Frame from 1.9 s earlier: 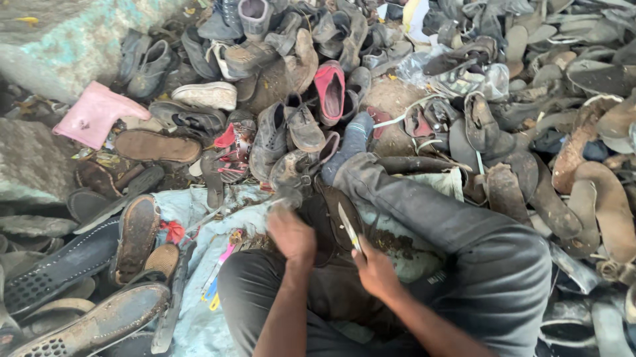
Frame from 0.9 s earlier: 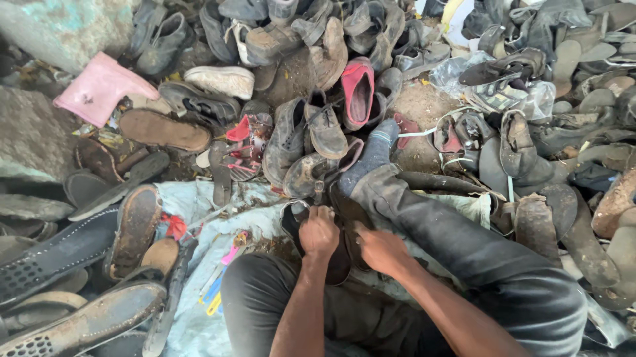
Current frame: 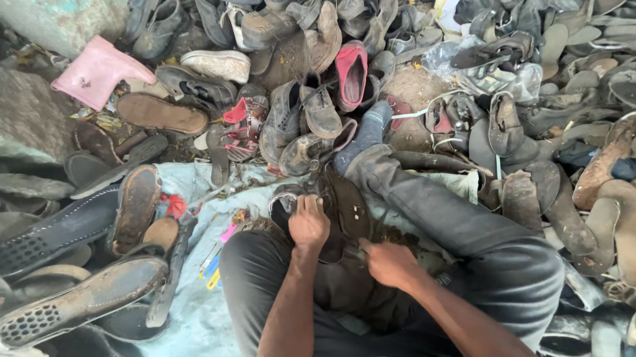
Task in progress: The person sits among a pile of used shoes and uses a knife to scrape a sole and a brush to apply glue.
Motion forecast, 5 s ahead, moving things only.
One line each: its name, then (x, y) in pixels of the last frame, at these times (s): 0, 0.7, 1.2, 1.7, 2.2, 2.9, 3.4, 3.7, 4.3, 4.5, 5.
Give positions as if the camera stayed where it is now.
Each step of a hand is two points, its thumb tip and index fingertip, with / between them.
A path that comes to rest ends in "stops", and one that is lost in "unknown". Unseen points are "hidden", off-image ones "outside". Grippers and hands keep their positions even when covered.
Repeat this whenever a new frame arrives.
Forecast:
knife with yellow handle: (355, 245) (385, 237) (357, 235) (355, 234) (343, 231) (350, 217) (366, 209) (359, 215) (374, 198) (382, 197) (375, 199)
dark brown shoe upper: (310, 226) (305, 217) (318, 222) (299, 205) (361, 123) hidden hidden hidden hidden hidden hidden
dark brown shoe sole: (348, 206) (348, 206) (348, 206) (348, 206) (348, 206) (327, 192) (122, 203) hidden hidden hidden hidden
dusty brown strap shoe: (308, 153) (308, 153) (308, 153) (308, 153) (308, 153) (308, 153) (308, 153) (308, 153) (326, 196) (331, 209) (327, 184)
left hand: (320, 200)/(317, 200) (319, 197)/(307, 182) (332, 203)/(322, 206) (294, 207)/(285, 211) (422, 135)/(457, 101) (322, 201)/(313, 203) (139, 256)/(129, 245) (241, 152)/(233, 163) (375, 245)/(376, 247) (321, 200)/(319, 186) (320, 196)/(306, 189)
right hand: (368, 258)/(361, 240) (391, 251)/(390, 239) (367, 248)/(362, 232) (363, 247)/(360, 237) (352, 242)/(346, 229) (360, 233)/(359, 224) (372, 228)/(374, 217) (366, 231)/(368, 218) (379, 218)/(380, 214) (386, 218)/(387, 208) (381, 223)/(384, 212)

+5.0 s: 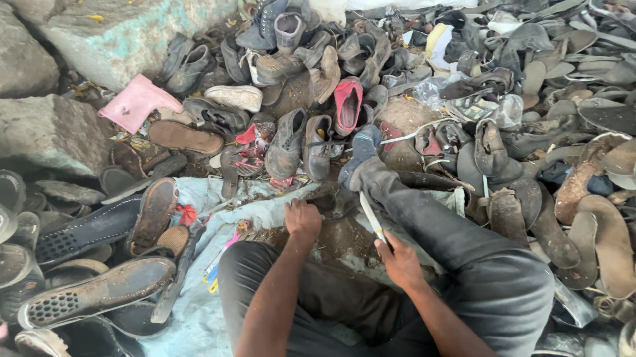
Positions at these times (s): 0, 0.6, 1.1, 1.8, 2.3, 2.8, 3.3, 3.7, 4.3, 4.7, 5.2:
knife with yellow handle: (373, 220) (360, 234) (344, 225) (349, 242) (338, 243) (331, 246) (331, 274) (333, 261) (355, 252) (357, 238) (355, 252)
dusty brown strap shoe: (326, 203) (322, 213) (322, 220) (324, 212) (325, 213) (327, 212) (329, 216) (339, 213) stops
left hand: (322, 217)/(309, 211) (326, 226)/(327, 222) (327, 234)/(329, 230) (327, 219)/(326, 216) (328, 220)/(326, 217) (330, 217)/(323, 217) (334, 217)/(329, 222) (338, 231)/(333, 219) (354, 217)/(347, 213) (348, 212)/(339, 214) (344, 212)/(339, 216)
right hand: (378, 243)/(381, 233) (370, 255)/(369, 239) (359, 260)/(358, 233) (353, 255)/(352, 251) (342, 255)/(337, 257) (332, 260)/(331, 260) (329, 277)/(331, 268) (330, 267)/(333, 265) (349, 252)/(348, 246) (351, 239)/(353, 240) (354, 264)/(352, 262)

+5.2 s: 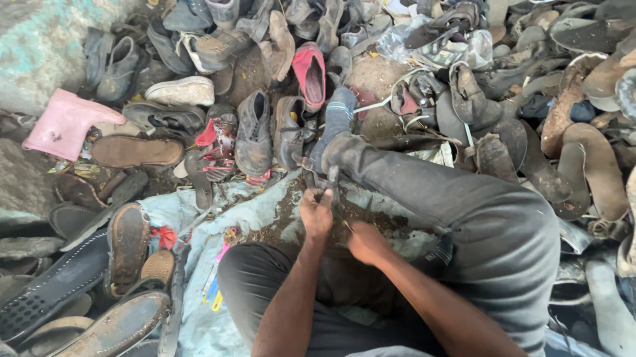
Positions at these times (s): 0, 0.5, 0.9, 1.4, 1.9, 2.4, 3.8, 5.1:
knife with yellow handle: (348, 226) (334, 231) (327, 229) (348, 228) (351, 211) (349, 214) (336, 240) (329, 221)
dusty brown strap shoe: (323, 188) (322, 196) (318, 191) (332, 188) (304, 203) (298, 207) stops
left hand: (328, 190)/(324, 195) (313, 184)/(313, 190) (311, 185)/(315, 187) (334, 215)/(334, 211) (338, 199)/(332, 194) (331, 199)/(328, 195) (312, 192)/(311, 193) (316, 209)/(307, 213)
right hand: (349, 239)/(347, 237) (333, 239)/(332, 231) (324, 231)/(320, 236) (349, 239)/(345, 236) (354, 219)/(350, 210) (355, 226)/(353, 216) (340, 250)/(343, 243) (338, 238)/(339, 237)

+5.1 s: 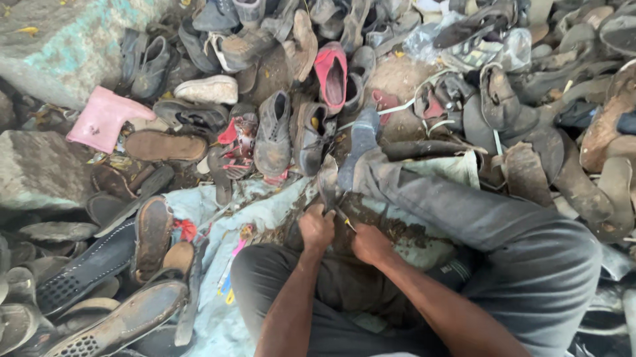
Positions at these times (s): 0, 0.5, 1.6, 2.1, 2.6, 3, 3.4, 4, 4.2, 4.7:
knife with yellow handle: (347, 222) (349, 253) (362, 209) (367, 237) (367, 245) (366, 253) (359, 253) (355, 219) (334, 200) (366, 236)
dusty brown strap shoe: (318, 206) (318, 201) (336, 189) (338, 199) (342, 201) (342, 203) (336, 201) (317, 200) (314, 196) (321, 208)
left hand: (334, 210)/(324, 213) (327, 208)/(318, 209) (355, 207)/(349, 205) (352, 209)/(347, 210) (349, 207)/(345, 217) (346, 205)/(346, 218) (333, 202)/(335, 203) (332, 224)/(329, 221) (332, 227)/(327, 226) (331, 235)/(322, 231)
right hand: (354, 240)/(356, 238) (347, 259)/(348, 250) (364, 217)/(365, 214) (372, 251)/(373, 249) (370, 261)/(370, 252) (365, 265)/(369, 258) (356, 264)/(360, 258) (365, 229)/(354, 207) (359, 229)/(346, 199) (382, 253)/(373, 239)

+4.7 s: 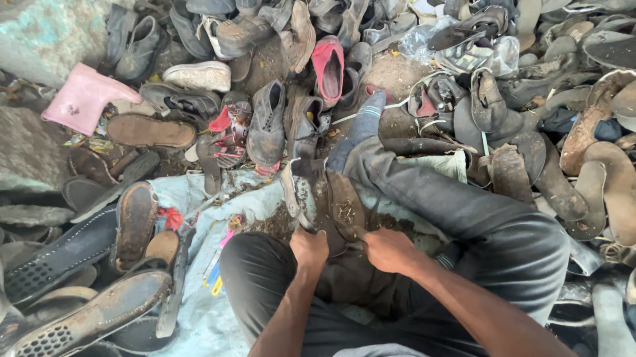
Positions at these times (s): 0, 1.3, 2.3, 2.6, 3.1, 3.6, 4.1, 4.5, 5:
knife with yellow handle: (354, 232) (384, 234) (375, 237) (373, 236) (372, 233) (379, 235) (374, 231) (361, 223) (362, 243)
dusty brown strap shoe: (310, 203) (281, 195) (319, 193) (323, 193) (325, 191) (328, 194) (330, 194) (317, 187) (300, 190)
left hand: (319, 230)/(310, 226) (309, 213)/(291, 205) (343, 225)/(329, 205) (355, 235)/(327, 205) (360, 230)/(331, 202) (360, 235)/(333, 206) (364, 236)/(334, 207) (336, 216)/(324, 203) (299, 198)/(287, 188)
right hand: (369, 249)/(361, 235) (397, 249)/(394, 236) (388, 253)/(382, 239) (385, 252)/(378, 236) (386, 249)/(377, 236) (393, 250)/(388, 235) (385, 246)/(380, 229) (374, 236)/(369, 222) (377, 254)/(371, 235)

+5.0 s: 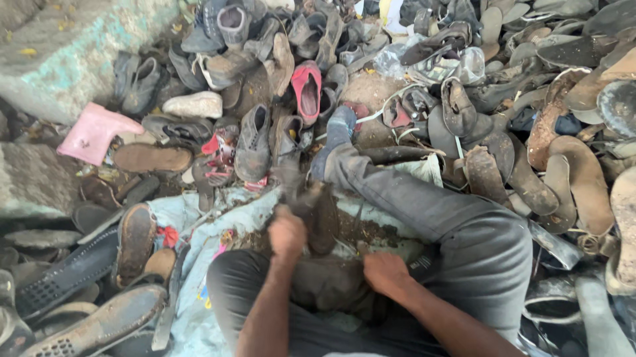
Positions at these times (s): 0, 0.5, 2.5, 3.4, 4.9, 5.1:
knife with yellow handle: (356, 255) (346, 249) (357, 234) (367, 204) (316, 208) (322, 215)
dusty brown strap shoe: (293, 206) (278, 214) hidden hidden hidden hidden
gray lace-up shoe: (252, 145) (252, 145) (252, 145) (315, 220) (314, 208) (312, 211)
left hand: (293, 214)/(281, 205) (274, 240)/(266, 234) (248, 173)/(253, 181) (305, 224)/(301, 216) (318, 225)/(317, 225) (318, 227)/(318, 227)
right hand: (370, 265)/(365, 247) (365, 269)/(362, 255) (367, 249)/(368, 236) (373, 224)/(376, 212) (338, 233)/(332, 213) (346, 249)/(340, 222)

